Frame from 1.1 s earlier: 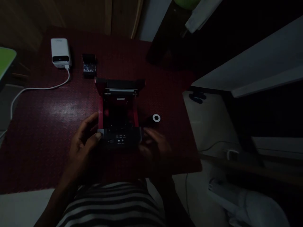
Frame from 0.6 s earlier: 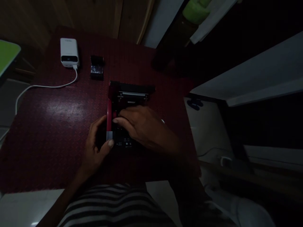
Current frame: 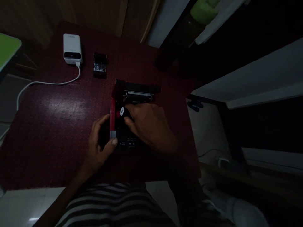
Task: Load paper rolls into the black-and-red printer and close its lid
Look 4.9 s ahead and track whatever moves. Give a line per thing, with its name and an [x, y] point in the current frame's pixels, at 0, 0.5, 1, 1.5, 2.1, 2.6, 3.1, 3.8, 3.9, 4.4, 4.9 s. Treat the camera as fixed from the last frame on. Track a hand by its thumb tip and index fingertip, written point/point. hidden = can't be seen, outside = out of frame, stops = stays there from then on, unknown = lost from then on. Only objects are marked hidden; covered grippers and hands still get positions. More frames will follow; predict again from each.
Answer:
black paper roll with white core: [126, 112] [162, 151] [149, 150] stops
black paper roll with white core: [160, 125] [160, 125] [160, 125] [187, 136] [124, 117] [128, 118] [133, 119] stops
left hand: [117, 137]/[110, 115] [115, 136]/[110, 116] [115, 136]/[111, 116] [116, 137]/[110, 115] [116, 137]/[111, 115] [113, 134]/[109, 115] [117, 96]/[117, 100] [122, 122]/[113, 104] [117, 124]/[111, 107] [114, 133]/[112, 113] [115, 132]/[111, 113]
right hand: [126, 116]/[123, 114] [159, 153]/[158, 146] [165, 148]/[164, 140] [178, 139]/[178, 127] [132, 119]/[124, 122] [135, 121]/[120, 121] [140, 136]/[131, 136] [137, 140]/[131, 134] [139, 141]/[133, 134] [158, 144]/[156, 134] [149, 145]/[153, 133]

